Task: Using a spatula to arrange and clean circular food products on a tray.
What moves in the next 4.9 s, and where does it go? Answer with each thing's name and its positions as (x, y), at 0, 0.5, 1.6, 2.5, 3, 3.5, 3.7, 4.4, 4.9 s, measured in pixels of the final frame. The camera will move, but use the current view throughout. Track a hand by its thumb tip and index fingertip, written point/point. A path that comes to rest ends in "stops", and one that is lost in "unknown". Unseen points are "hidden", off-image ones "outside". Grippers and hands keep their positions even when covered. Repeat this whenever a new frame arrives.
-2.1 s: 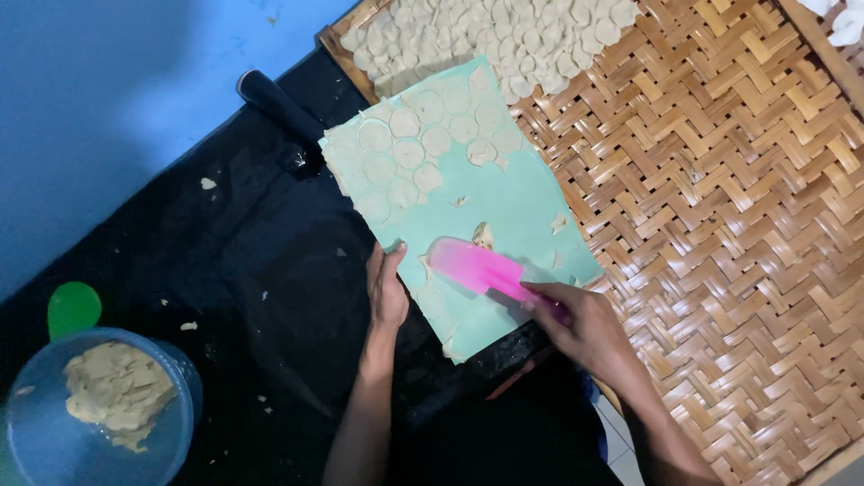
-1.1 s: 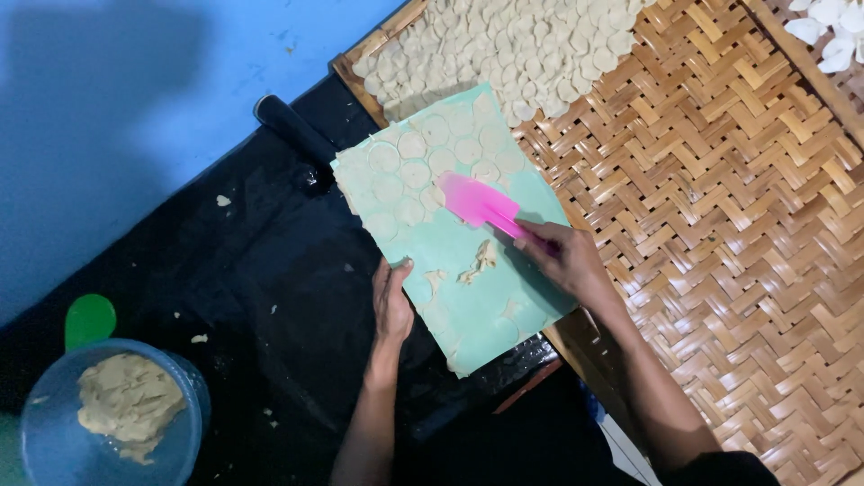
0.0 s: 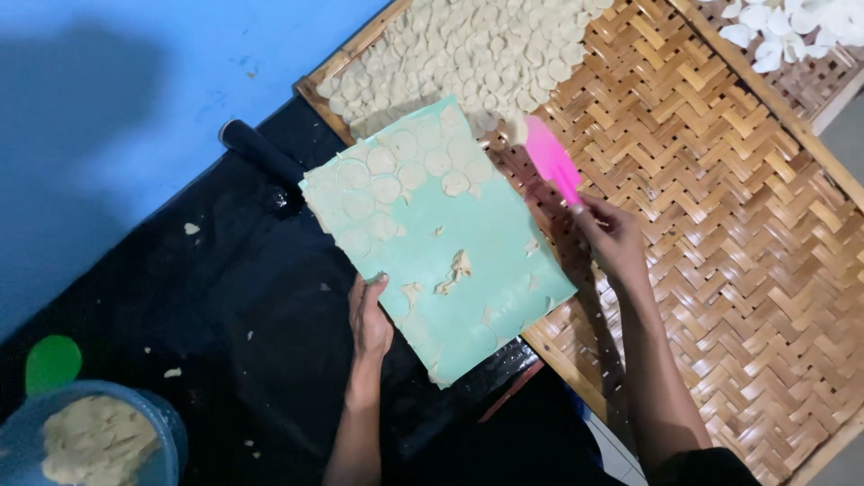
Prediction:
pink spatula: (552, 159) (613, 72) (462, 220) (441, 228) (461, 233) (572, 144) (626, 81) (641, 51) (427, 223)
round dough slice: (516, 130) (585, 38) hidden hidden hidden hidden hidden hidden hidden
round dough slice: (382, 225) (382, 225) (382, 225) (389, 217) (413, 225) (542, 112) (602, 46) hidden hidden
right hand: (576, 213)/(571, 201) (624, 116)/(628, 108) (507, 263)/(500, 238) (481, 262)/(477, 242) (510, 269)/(499, 251) (593, 195)/(595, 178) (634, 131)/(642, 114) (649, 98)/(660, 75) (472, 261)/(465, 236)

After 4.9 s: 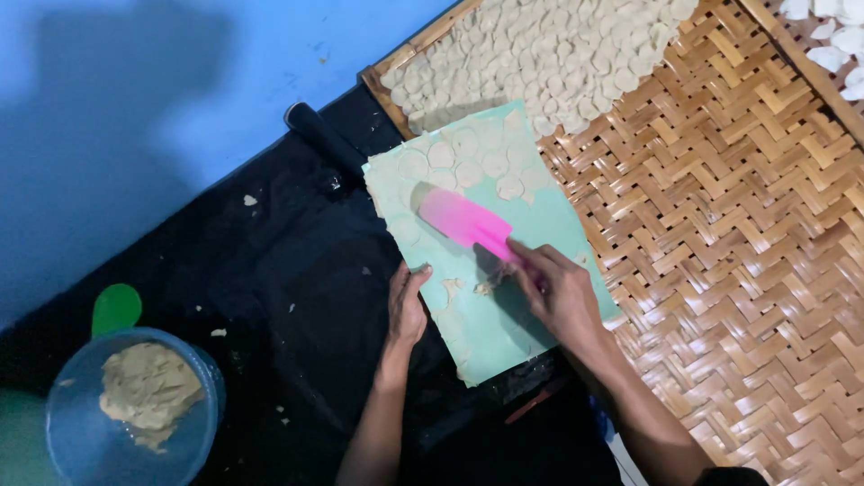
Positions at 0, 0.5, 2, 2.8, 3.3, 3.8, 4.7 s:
pink spatula: (473, 224) (462, 225) (689, 98) (724, 55) (589, 138) (504, 192) (506, 194)
round dough slice: (417, 197) (415, 202) (666, 63) hidden hidden hidden hidden
right hand: (514, 268)/(509, 242) (502, 262)/(496, 239) (695, 151)/(704, 137) (730, 106)/(741, 82) (617, 190)/(620, 167) (535, 235)/(536, 212) (540, 238)/(539, 218)

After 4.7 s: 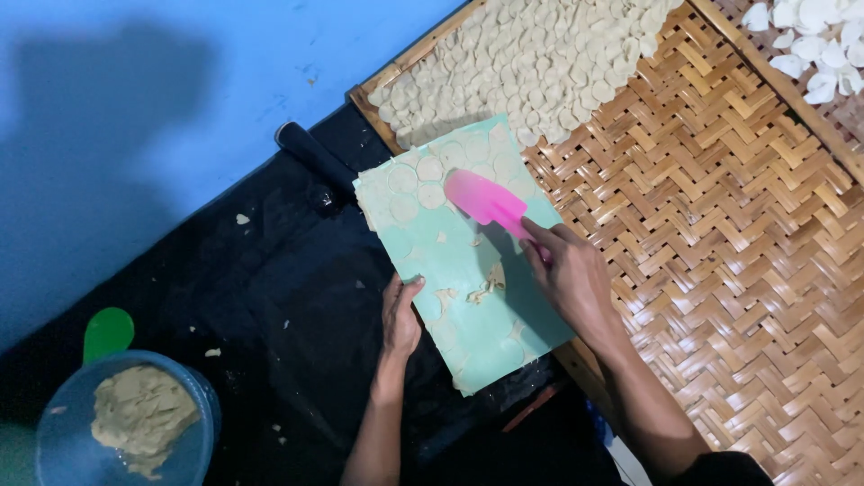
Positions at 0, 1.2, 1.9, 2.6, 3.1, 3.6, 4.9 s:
pink spatula: (493, 204) (511, 204) (695, 51) (705, 51) (582, 206) (579, 209) (545, 222)
round dough slice: (431, 194) (462, 191) (663, 18) hidden hidden hidden hidden
round dough slice: hidden hidden (511, 163) (511, 163) (511, 163) (511, 163) (507, 205)
right hand: (527, 245)/(526, 225) (548, 250)/(543, 229) (695, 99)/(709, 86) (708, 125)/(717, 81) (604, 248)/(611, 226) (602, 255)/(605, 231) (586, 270)/(580, 246)

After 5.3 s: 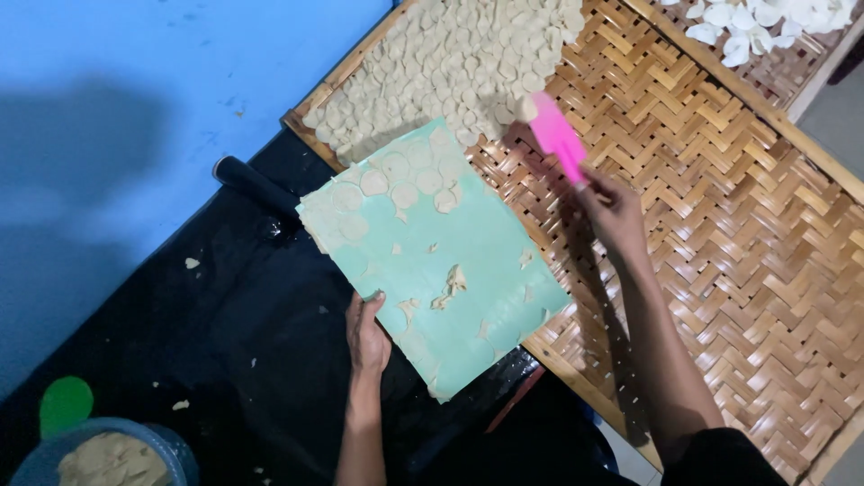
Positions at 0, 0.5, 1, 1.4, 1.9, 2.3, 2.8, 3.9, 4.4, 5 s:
pink spatula: (558, 136) (612, 29) (616, 26) (622, 32) (629, 30) (499, 130) (461, 202) (443, 268) (442, 260) (550, 131)
round dough slice: (527, 108) outside (591, 6) stops
round dough slice: (404, 196) (404, 196) (404, 196) (404, 196) (404, 196) (404, 196) (404, 196) (392, 276) (393, 262) (521, 102)
right hand: (580, 188)/(580, 168) (618, 71)/(620, 62) (629, 74)/(632, 53) (625, 87)/(630, 60) (633, 87)/(640, 62) (538, 172)/(534, 154) (495, 236)/(494, 217) (491, 293)/(479, 274) (488, 288)/(484, 272) (572, 180)/(575, 160)

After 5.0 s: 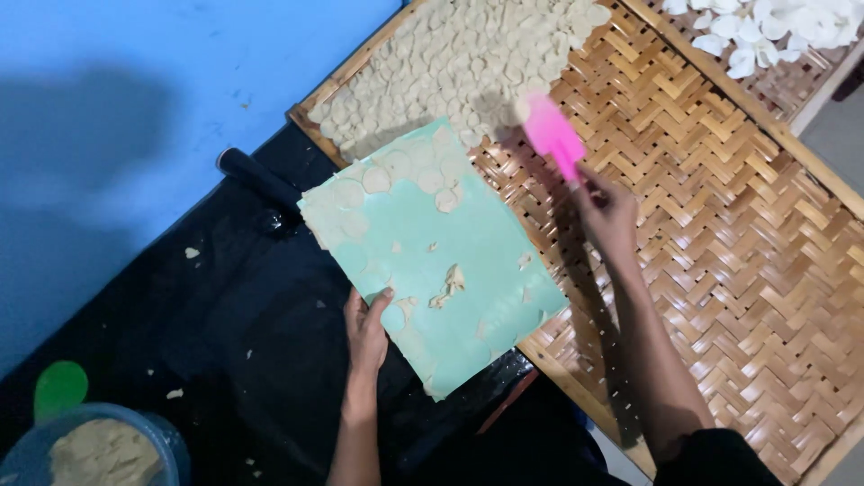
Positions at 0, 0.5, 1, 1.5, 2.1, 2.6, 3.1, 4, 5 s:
pink spatula: (555, 136) (631, 19) (633, 11) (590, 114) (347, 341) (332, 341) (351, 344) (451, 224) (377, 313)
mint green plastic sheet: (433, 258) (433, 257) (433, 257) (429, 280) (365, 386) (368, 407) (389, 392) (401, 408) (398, 414)
round dough slice: (527, 107) outside outside hidden hidden hidden hidden hidden hidden
round dough slice: (354, 225) (354, 225) (354, 225) (354, 225) (354, 225) (354, 225) (322, 323) (426, 198) hidden
left hand: (388, 293)/(382, 272) (388, 289)/(380, 267) (388, 289)/(381, 266) (364, 311)/(370, 285) (304, 419)/(311, 395) (311, 440)/(315, 412) (324, 424)/(330, 398) (324, 426)/(337, 396) (322, 434)/(331, 401)
right hand: (575, 186)/(579, 166) (639, 61)/(648, 44) (636, 60)/(650, 33) (603, 175)/(611, 149) (401, 378)/(388, 349) (395, 378)/(371, 351) (405, 375)/(392, 351) (485, 259)/(487, 241) (434, 361)/(414, 327)

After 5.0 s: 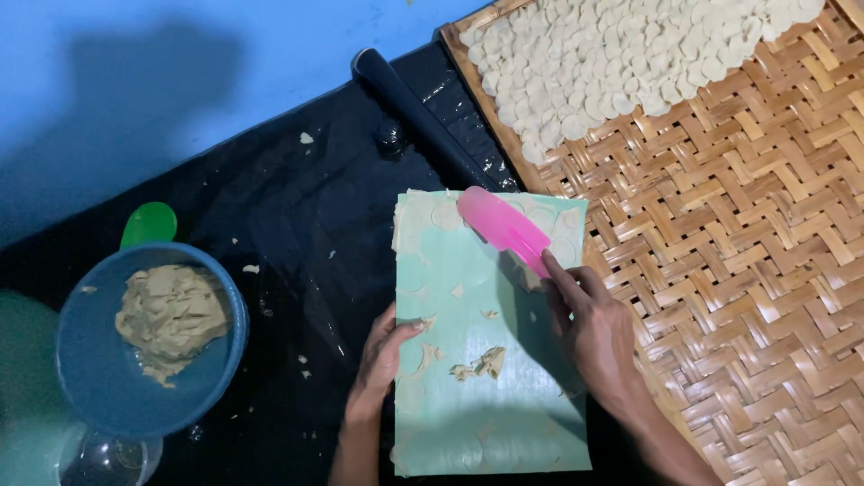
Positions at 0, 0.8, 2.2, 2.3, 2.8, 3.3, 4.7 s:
pink spatula: (510, 231) (498, 237) (638, 160) (607, 184) (550, 230) (541, 233) (644, 154)
round dough slice: (447, 213) (450, 220) (558, 138) hidden hidden hidden hidden
round dough slice: (488, 214) (488, 214) (488, 214) (488, 214) (488, 214) (485, 214) (593, 130)
right hand: (551, 294)/(545, 255) (540, 286)/(537, 261) (653, 224)/(662, 196) (631, 248)/(641, 221) (585, 292)/(585, 259) (581, 290)/(577, 258) (665, 210)/(673, 186)

